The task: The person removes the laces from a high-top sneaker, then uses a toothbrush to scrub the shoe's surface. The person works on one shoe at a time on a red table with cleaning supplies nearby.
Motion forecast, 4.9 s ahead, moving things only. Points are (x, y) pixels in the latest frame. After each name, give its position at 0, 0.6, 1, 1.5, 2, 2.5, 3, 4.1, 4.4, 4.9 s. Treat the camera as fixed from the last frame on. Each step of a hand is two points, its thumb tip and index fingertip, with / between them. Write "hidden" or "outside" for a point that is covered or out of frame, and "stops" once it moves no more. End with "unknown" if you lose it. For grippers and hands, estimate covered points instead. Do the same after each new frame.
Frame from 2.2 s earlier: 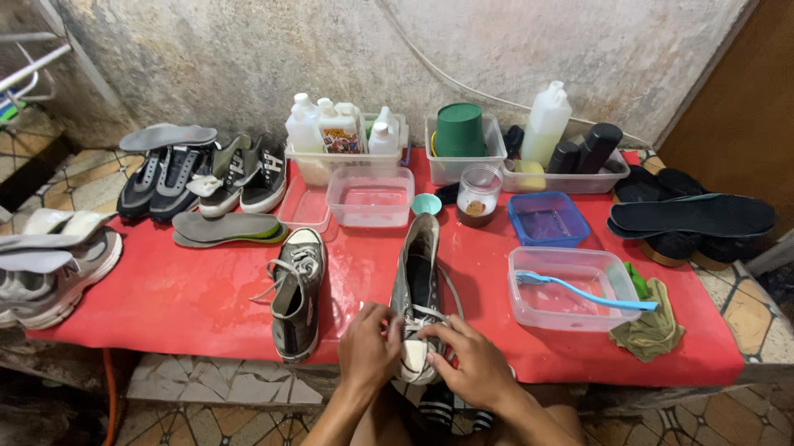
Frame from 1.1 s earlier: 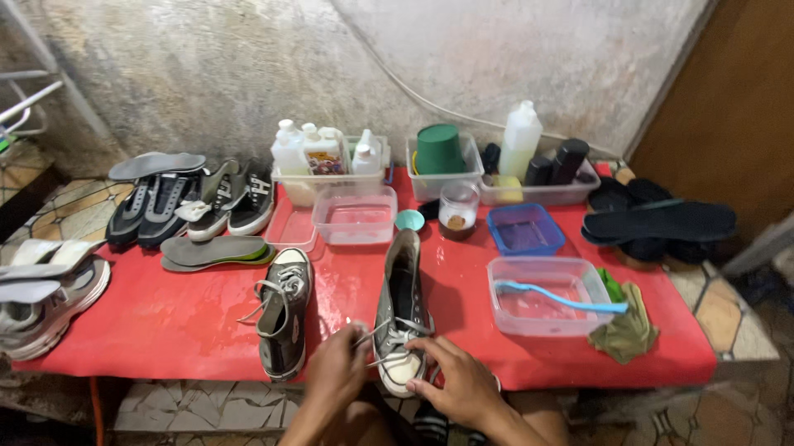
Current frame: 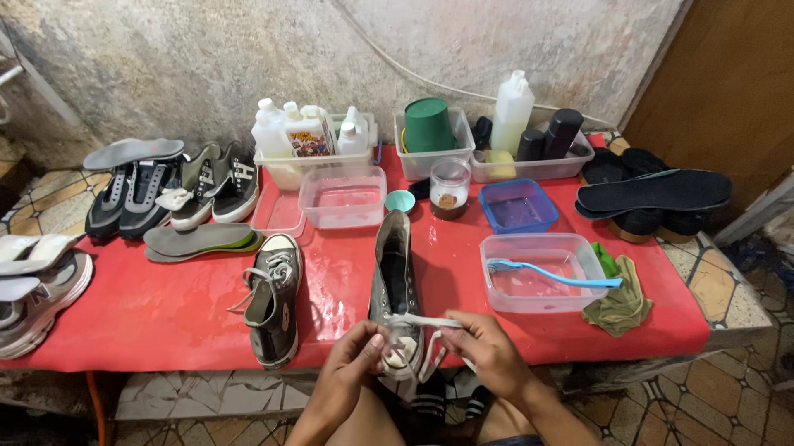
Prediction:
off-white shoelace: (414, 332) (414, 340) (401, 365) (417, 353) (401, 329) (390, 315) (400, 322) (409, 296) (406, 298) (394, 300)
left hand: (384, 342)/(389, 342) (427, 345)/(405, 293) (424, 366)/(410, 382) (436, 396)/(424, 396) unknown
right hand: (439, 331)/(451, 350) (387, 414)/(405, 419) (401, 409)/(405, 406) (462, 391)/(431, 392) (443, 371)/(408, 341) (431, 400)/(447, 393) (425, 388)/(428, 390) (436, 257)/(430, 244) (420, 309)/(420, 307) (411, 318)/(408, 314)

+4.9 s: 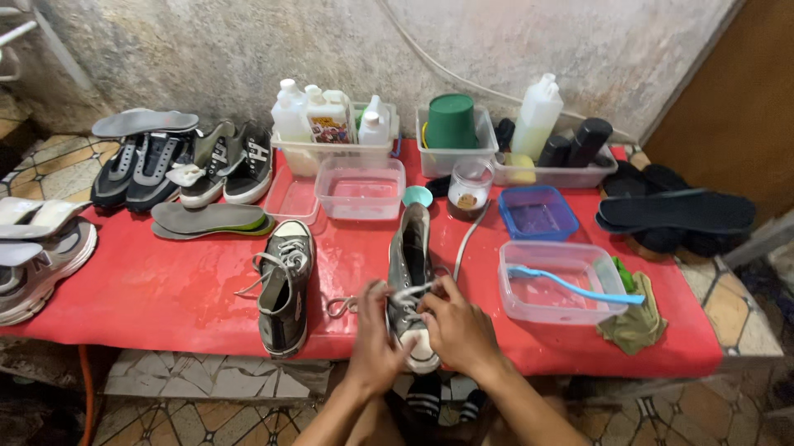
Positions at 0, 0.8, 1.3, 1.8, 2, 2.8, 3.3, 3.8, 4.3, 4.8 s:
gray high-top sneaker: (412, 286) (409, 266) (405, 262) (408, 262) (405, 263) (406, 263) (406, 264) (405, 260) (412, 262) (416, 265)
off-white shoelace: (409, 297) (407, 282) (401, 279) (405, 278) (403, 280) (404, 281) (405, 287) (404, 292) (415, 320) (419, 312)
left hand: (421, 327)/(392, 288) (446, 348)/(398, 280) (432, 315)/(384, 272) (423, 312)/(386, 271) (422, 309)/(386, 272) (436, 315)/(378, 274) (438, 319)/(378, 275) (441, 315)/(382, 276) (442, 318)/(383, 276) (431, 316)/(383, 277)
right hand: (426, 317)/(422, 312) (425, 300)/(421, 293) (416, 294)/(417, 291) (415, 300)/(418, 295) (416, 297)/(418, 295) (413, 296)/(415, 291) (419, 306)/(422, 309) (420, 355)/(422, 337) (418, 408)/(426, 401) (440, 419)/(409, 385)

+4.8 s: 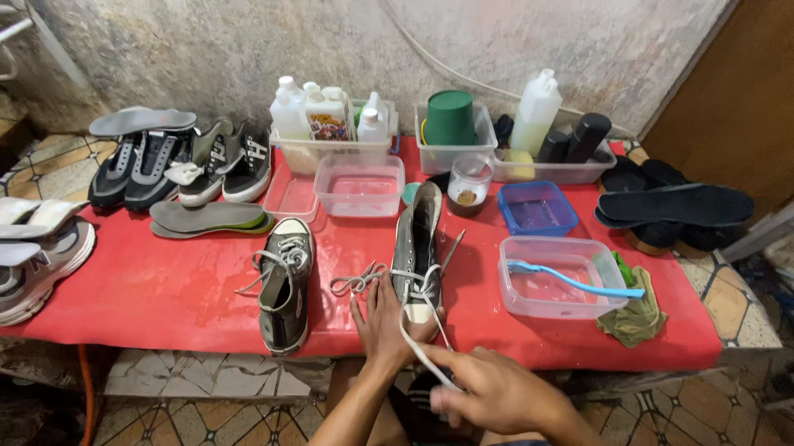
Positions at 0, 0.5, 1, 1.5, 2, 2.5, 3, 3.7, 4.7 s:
off-white shoelace: (421, 305) (422, 311) (420, 311) (425, 325) (433, 298) (435, 303) (422, 279) (416, 279) (436, 297)
right hand: (442, 411)/(411, 377) (443, 435)/(430, 414) (438, 417)/(406, 387) outside (483, 334)/(477, 301) (474, 338)/(465, 336) (434, 282)/(428, 272) (442, 286)/(428, 277) (455, 314)/(457, 314)

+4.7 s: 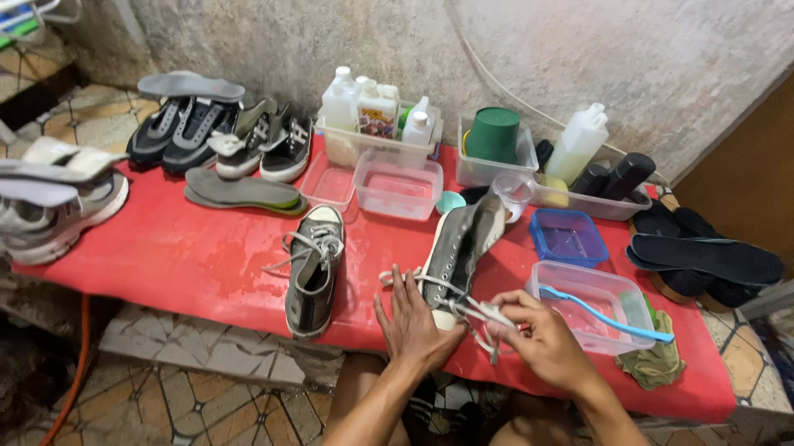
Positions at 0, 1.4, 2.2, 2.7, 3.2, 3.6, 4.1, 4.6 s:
off-white shoelace: (469, 308) (505, 318) (528, 324) (558, 324) (596, 323) (617, 330) (599, 340) (570, 355)
left hand: (466, 325)/(407, 270) (471, 313)/(411, 274) (470, 315)/(413, 274) (467, 310)/(413, 275) (463, 309)/(413, 276) (462, 309)/(413, 277) (461, 310)/(412, 277) (512, 353)/(497, 287)
right hand: (488, 328)/(488, 328) (527, 352)/(490, 302) (536, 324)/(523, 275) (586, 346)/(550, 302) (648, 367)/(596, 266) (701, 372)/(642, 270) (742, 359)/(608, 282) (705, 421)/(589, 369)

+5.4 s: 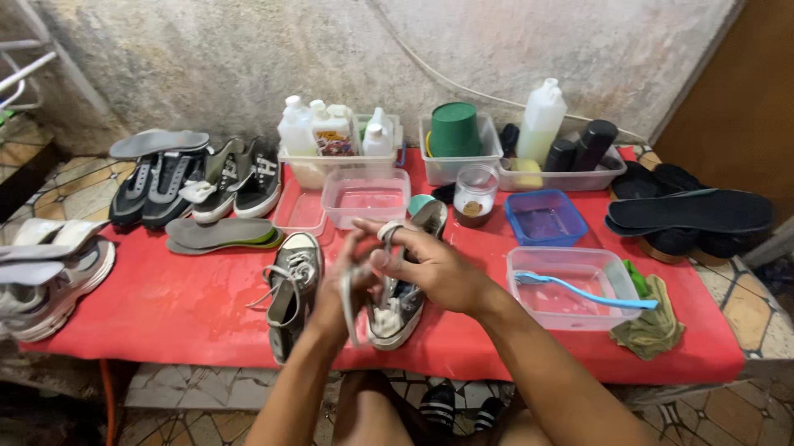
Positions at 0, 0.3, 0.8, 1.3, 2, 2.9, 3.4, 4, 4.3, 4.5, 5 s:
off-white shoelace: (372, 273) (382, 290) (313, 201) (334, 241) (373, 281) (385, 316) (389, 315) (395, 305) (405, 313) (411, 323) (442, 381)
left hand: (378, 267)/(380, 231) (365, 264)/(370, 266) (284, 136)/(291, 127) (299, 149)/(318, 155) (418, 345)/(380, 298) (444, 332)/(376, 283) (442, 333)/(376, 284) (442, 337)/(373, 283) (435, 334)/(367, 284) (435, 328)/(365, 280) (440, 327)/(372, 282)
right hand: (367, 260)/(355, 253) (426, 260)/(405, 273) (375, 350)/(377, 312) (394, 359)/(386, 324) (429, 320)/(422, 305) (452, 377)/(474, 386) (449, 351)/(454, 308) (435, 315)/(446, 328) (422, 331)/(437, 353) (429, 352)/(451, 374) outside

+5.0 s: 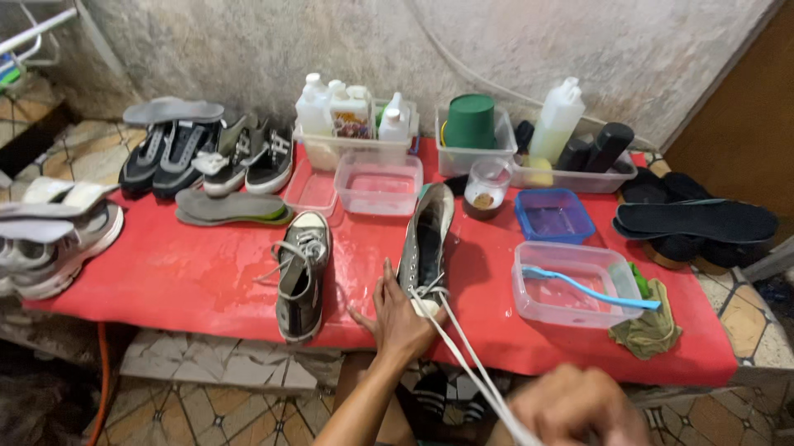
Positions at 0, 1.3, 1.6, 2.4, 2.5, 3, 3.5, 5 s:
off-white shoelace: (462, 354) (443, 313) (442, 308) (434, 309) (434, 309) (446, 310) (449, 308) (435, 304)
left hand: (450, 313)/(385, 264) (419, 295)/(423, 286) (413, 267)/(413, 274) (396, 287)/(405, 298) (396, 288)/(398, 294) (415, 297)/(421, 286) (443, 267)/(442, 269) (409, 284)/(403, 277)
right hand: (535, 425)/(556, 429) (433, 327)/(445, 305) (434, 328)/(445, 306) (432, 326)/(445, 306) (432, 327)/(445, 306) (430, 327)/(445, 305) (431, 325)/(447, 305) (427, 332)/(455, 291)

